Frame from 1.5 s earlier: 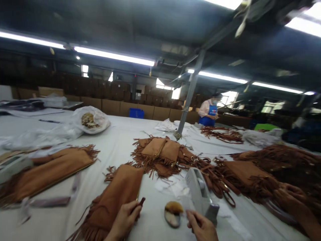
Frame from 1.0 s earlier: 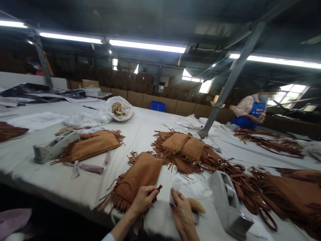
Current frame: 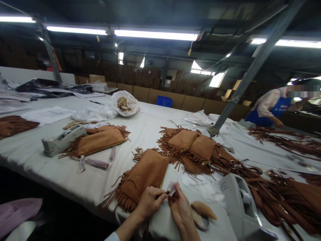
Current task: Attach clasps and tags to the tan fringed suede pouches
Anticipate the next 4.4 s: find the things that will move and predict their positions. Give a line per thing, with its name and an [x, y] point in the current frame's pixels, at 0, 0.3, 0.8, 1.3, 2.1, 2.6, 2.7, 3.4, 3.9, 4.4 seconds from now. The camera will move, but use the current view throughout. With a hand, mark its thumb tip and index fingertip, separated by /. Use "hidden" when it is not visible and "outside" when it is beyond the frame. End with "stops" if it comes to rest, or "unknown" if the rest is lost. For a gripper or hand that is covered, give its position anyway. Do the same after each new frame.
tan fringed suede pouch: [145, 176] [145, 176] [145, 176] [143, 180] [140, 176] [139, 176] [139, 175] [139, 182] stops
white tissue paper strip: [172, 188] [169, 189] [169, 190] [160, 194] [136, 229] [124, 227] [123, 226] [117, 238] [116, 233] outside
left hand: [167, 195]/[166, 203] [165, 196]/[166, 192] [160, 199]/[164, 188] [137, 239]/[136, 217] [101, 216]/[105, 203] [128, 219]/[134, 225] [128, 219]/[133, 225] [118, 235]/outside [121, 225]/outside [121, 226]/[126, 229]
right hand: [176, 182]/[175, 184] [173, 187]/[169, 186] [162, 196]/[162, 196] [153, 205]/[158, 209] [135, 229]/[139, 229] [132, 233]/[130, 234] [133, 229]/[133, 227] [120, 213]/[123, 228] [118, 219]/[123, 235] [128, 215]/[128, 213]

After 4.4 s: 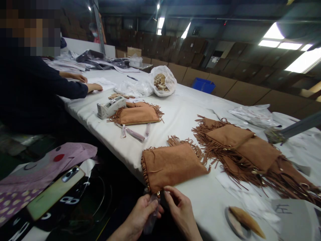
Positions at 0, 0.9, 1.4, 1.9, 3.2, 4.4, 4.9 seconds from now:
white tissue paper strip: [151, 216] [163, 211] [156, 212] [157, 210] [150, 206] [150, 194] [149, 197]
left hand: [159, 199]/[161, 202] [161, 195]/[160, 194] [159, 194]/[157, 189] [158, 194]/[161, 195] [150, 193]/[156, 199] [151, 199]/[153, 193] [145, 205]/[154, 193]
right hand: [165, 192]/[163, 190] [168, 194]/[164, 192] [158, 198]/[154, 200] unknown

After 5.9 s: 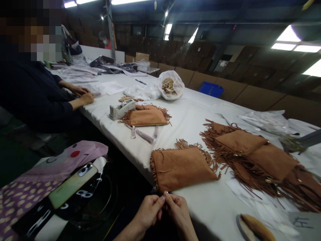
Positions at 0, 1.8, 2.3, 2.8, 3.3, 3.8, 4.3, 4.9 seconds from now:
white tissue paper strip: [164, 197] hidden [161, 204] [161, 204] [162, 201] [163, 201] [166, 201] [164, 204]
right hand: [164, 191]/[167, 207] outside unknown

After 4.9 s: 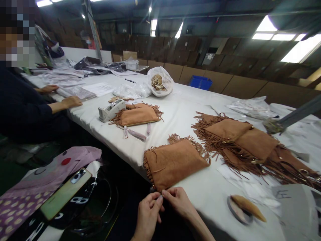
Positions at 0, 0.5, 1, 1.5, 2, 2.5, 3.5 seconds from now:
tan fringed suede pouch: [174, 163] [174, 163] [175, 163] [175, 164] [174, 164] [174, 164] [145, 105]
white tissue paper strip: [160, 197] [162, 201] [161, 200] [162, 212] [162, 213] [159, 210] [174, 113]
left hand: [163, 194]/[162, 194] [160, 193]/[161, 197] [161, 195]/[162, 197] [160, 197]/[159, 202] [162, 199]/[161, 204] [162, 206]/[163, 217] outside
right hand: [161, 190]/[164, 204] [167, 186]/[167, 203] [159, 192]/[157, 203] [161, 196]/[158, 200] [163, 197]/[161, 201] [163, 196]/[162, 205] [216, 198]/[214, 199]

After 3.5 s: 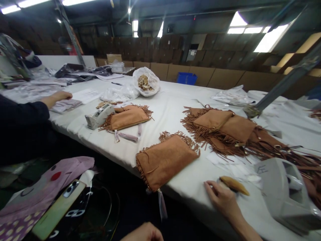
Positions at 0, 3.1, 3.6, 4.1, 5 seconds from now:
tan fringed suede pouch: [213, 120] [195, 104] [196, 102] [182, 142] [179, 152]
left hand: [167, 239]/outside [181, 113]/[181, 112] [187, 109]/[188, 110] [176, 154]/[173, 150] [176, 170]/[170, 166]

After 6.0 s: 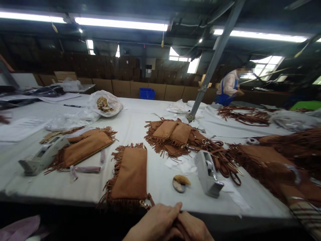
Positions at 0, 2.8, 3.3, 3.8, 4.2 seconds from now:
white tissue paper strip: hidden [227, 214] [226, 208] [200, 205] [169, 212]
right hand: [178, 223]/[171, 222] [229, 214]/[232, 223] [223, 223]/[226, 227] [200, 198]/[201, 207] [170, 207]/[167, 210]

